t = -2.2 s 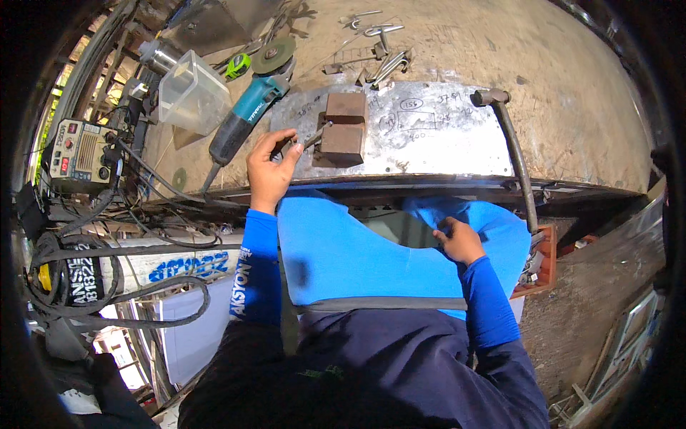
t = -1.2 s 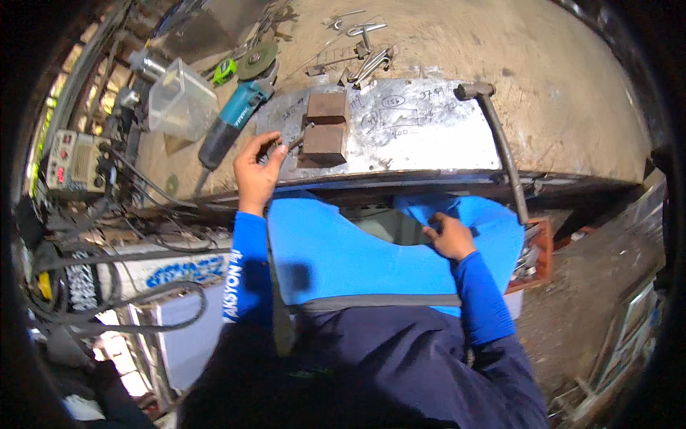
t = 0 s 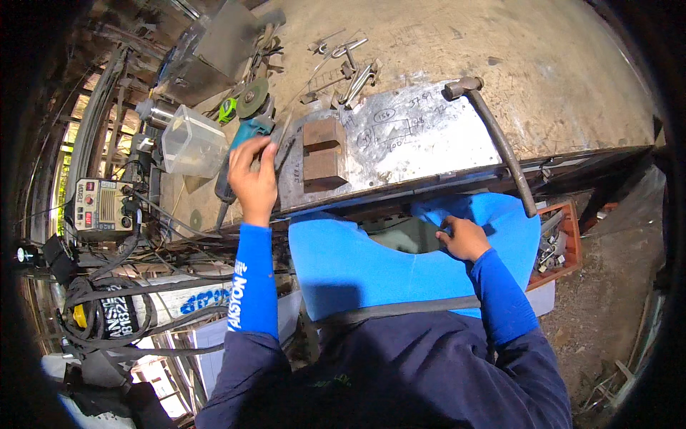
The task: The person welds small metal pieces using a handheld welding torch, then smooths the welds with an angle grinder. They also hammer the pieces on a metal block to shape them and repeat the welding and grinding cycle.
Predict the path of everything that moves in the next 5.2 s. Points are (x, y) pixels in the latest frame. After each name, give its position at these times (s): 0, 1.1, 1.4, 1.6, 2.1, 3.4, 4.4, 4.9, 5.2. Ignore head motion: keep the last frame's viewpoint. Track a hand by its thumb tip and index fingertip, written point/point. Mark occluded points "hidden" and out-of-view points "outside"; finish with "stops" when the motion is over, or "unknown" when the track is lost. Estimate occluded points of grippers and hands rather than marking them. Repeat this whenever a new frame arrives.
metal rod with flat tab: (284, 153) (319, 41) stops
metal rod with flat tab: (319, 90) (319, 90) (319, 90) (319, 90) (319, 90) (319, 91) (396, 138) (414, 132) (419, 139)
left hand: (273, 145)/(268, 140) (296, 59)/(293, 57) (289, 60)/(283, 57) (300, 71)/(292, 66) (291, 60)/(288, 62) (305, 104)/(303, 93) (405, 156)/(416, 135) (428, 151)/(418, 135) (430, 155)/(421, 139)
right hand: (438, 235)/(446, 225) (435, 244)/(442, 231) (434, 245)/(440, 231) (436, 243)/(443, 231) (434, 245)/(442, 235) (435, 240)/(442, 228) (434, 236)/(443, 224) (437, 237)/(442, 226) (502, 180)/(508, 168)

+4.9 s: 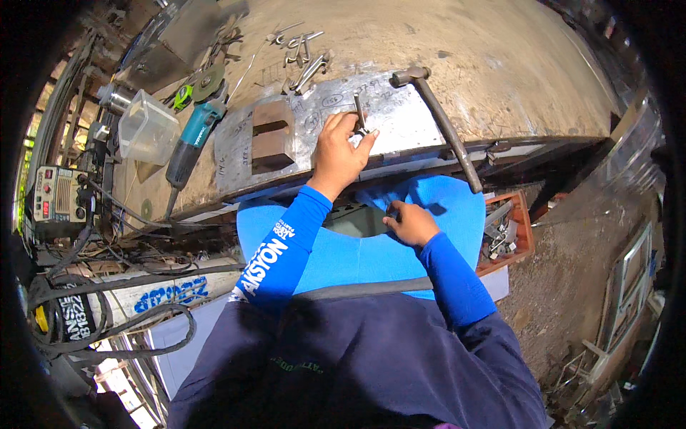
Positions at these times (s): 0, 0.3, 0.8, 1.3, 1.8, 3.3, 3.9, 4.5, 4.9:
ball-peen hammer: (439, 118) (435, 115) (467, 94) (445, 87) (451, 85) (452, 86) (415, 118) (445, 179) (442, 176)
metal rod with flat tab: (360, 116) (365, 123) (375, 115) (375, 117) (376, 117) (375, 122) (369, 112) (358, 134) (348, 131)
left hand: (374, 135)/(364, 120) (375, 138)/(367, 123) (381, 137)/(371, 122) (382, 138)/(373, 118) (381, 140)/(373, 120) (378, 142)/(370, 119) (376, 140)/(369, 124) (363, 144)/(361, 127) (350, 131)/(352, 129)
right hand: (384, 221)/(389, 211) (446, 159)/(452, 148) (464, 150)/(467, 140) (454, 139)/(443, 84) (447, 145)/(434, 93) (456, 138)/(443, 87) (441, 155)/(428, 113) (436, 209)/(437, 196) (434, 202)/(429, 193)

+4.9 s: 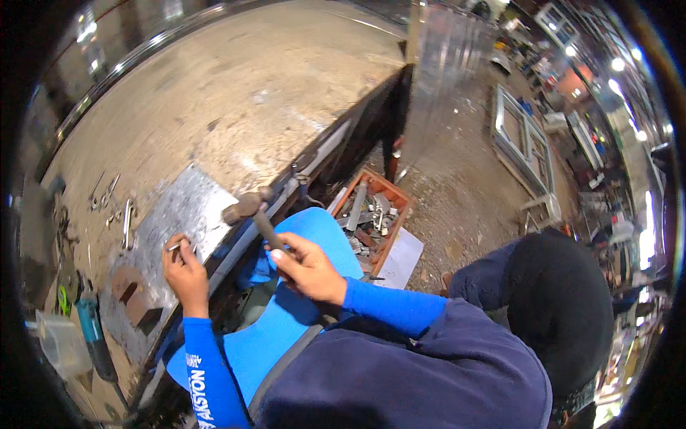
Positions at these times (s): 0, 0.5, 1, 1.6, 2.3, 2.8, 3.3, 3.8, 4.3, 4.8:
ball-peen hammer: (265, 227) (257, 253) (195, 230) (129, 283) (140, 273) (149, 271) (157, 271) (231, 219) (254, 149) (250, 153)
metal rod with flat tab: (177, 247) (166, 251) (177, 254) (199, 222) (205, 225) (199, 222) (201, 221) (207, 226) (211, 228) (205, 229)
left hand: (180, 243)/(182, 239) (176, 241)/(175, 238) (187, 247)/(186, 246) (200, 231)/(194, 226) (200, 232)/(194, 225) (197, 228)/(191, 225) (198, 229)/(192, 226) (206, 234)/(200, 227) (198, 229)/(189, 220) (192, 238)/(181, 216)
right hand: (269, 255)/(263, 249) (256, 273)/(256, 260) (232, 265)/(197, 219) (226, 243)/(179, 224) (235, 241)/(195, 219) (233, 246)/(194, 226) (237, 251)/(197, 231) (255, 197)/(252, 182) (267, 131)/(265, 118) (267, 137)/(264, 130)

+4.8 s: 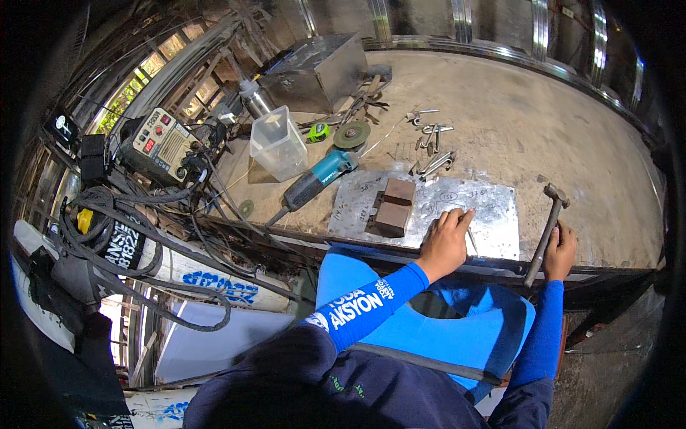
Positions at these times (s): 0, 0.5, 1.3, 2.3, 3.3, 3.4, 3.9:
metal rod with flat tab: (472, 238) (478, 214) (472, 220) stops
left hand: (461, 232)/(470, 212) (463, 230)/(463, 214) (278, 67)/(261, 68) (258, 74)/(246, 61) (349, 293)/(350, 276) (347, 290)/(345, 273) (330, 282)/(325, 265)
right hand: (557, 229)/(558, 221) (557, 229)/(558, 220) (564, 254)/(566, 243) (563, 254)/(567, 243) (560, 242)/(561, 229) stops

